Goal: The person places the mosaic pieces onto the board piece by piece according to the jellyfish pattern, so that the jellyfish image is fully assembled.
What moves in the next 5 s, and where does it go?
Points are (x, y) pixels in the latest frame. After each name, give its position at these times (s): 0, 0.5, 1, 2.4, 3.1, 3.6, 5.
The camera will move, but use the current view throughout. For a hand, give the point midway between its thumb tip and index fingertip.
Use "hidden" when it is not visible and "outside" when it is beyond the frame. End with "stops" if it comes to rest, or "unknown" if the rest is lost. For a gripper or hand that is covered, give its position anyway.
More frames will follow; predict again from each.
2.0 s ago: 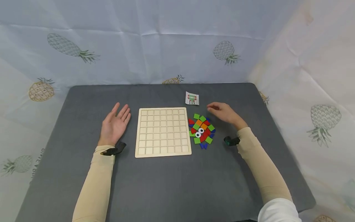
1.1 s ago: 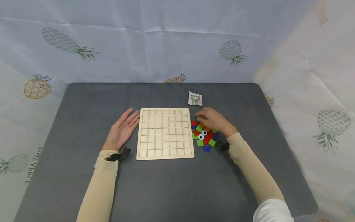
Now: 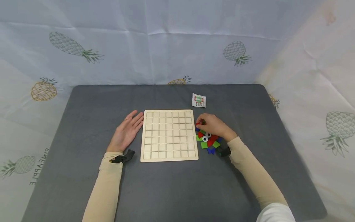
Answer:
red quarter-circle tile: (198, 125) (199, 114) (189, 109) (182, 118) stops
right hand: (197, 126) (199, 113) (189, 106) (182, 115) (180, 118) (180, 119) (199, 112)

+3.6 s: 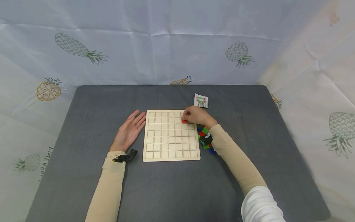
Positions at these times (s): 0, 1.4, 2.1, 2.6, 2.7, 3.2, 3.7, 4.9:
green square tile: (206, 119) (206, 119) (206, 119) (206, 119) (205, 119) (201, 113) (189, 109) (178, 118)
right hand: (182, 119) (201, 112) (204, 119) (204, 120) (204, 119) (201, 111) (189, 107) (176, 116)

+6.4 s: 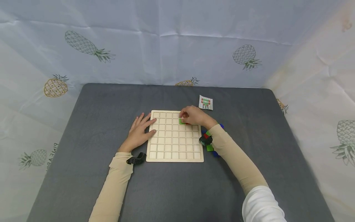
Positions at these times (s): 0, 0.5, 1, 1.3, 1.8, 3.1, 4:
green square tile: (217, 125) (217, 125) (217, 125) (217, 125) (217, 125) (217, 121) (203, 104)
right hand: (180, 119) (193, 111) (211, 112) (215, 115) (217, 120) (219, 121) (205, 102)

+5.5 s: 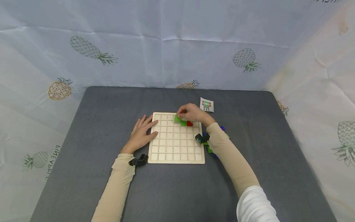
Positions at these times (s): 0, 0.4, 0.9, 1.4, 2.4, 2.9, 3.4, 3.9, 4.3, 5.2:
green square tile: (210, 135) (210, 135) (210, 135) (210, 135) (210, 135) (210, 135) (209, 131) (209, 129) (208, 128) (182, 113)
right hand: (177, 117) (176, 120) (175, 121) (175, 121) (202, 122) (208, 131) (209, 130) (208, 131) (209, 128) (183, 112)

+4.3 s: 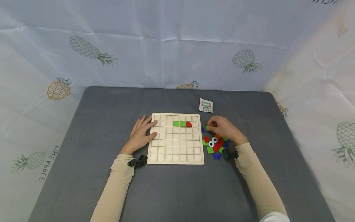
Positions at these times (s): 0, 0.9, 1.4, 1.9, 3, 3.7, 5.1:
green square tile: (207, 128) (181, 114) (172, 114) (169, 121) stops
right hand: (208, 129) (182, 113) (171, 113) (168, 119) (168, 122) (172, 118) (204, 131)

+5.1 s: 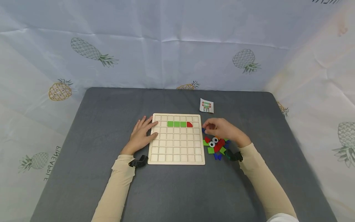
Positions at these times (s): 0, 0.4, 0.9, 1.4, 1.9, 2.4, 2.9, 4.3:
red quarter-circle tile: (207, 140) (207, 140) (207, 138) (203, 132) (184, 125) (170, 117) (162, 123) (163, 124)
right hand: (205, 131) (206, 139) (206, 141) (200, 134) (182, 127) (167, 119) (160, 122) (163, 123)

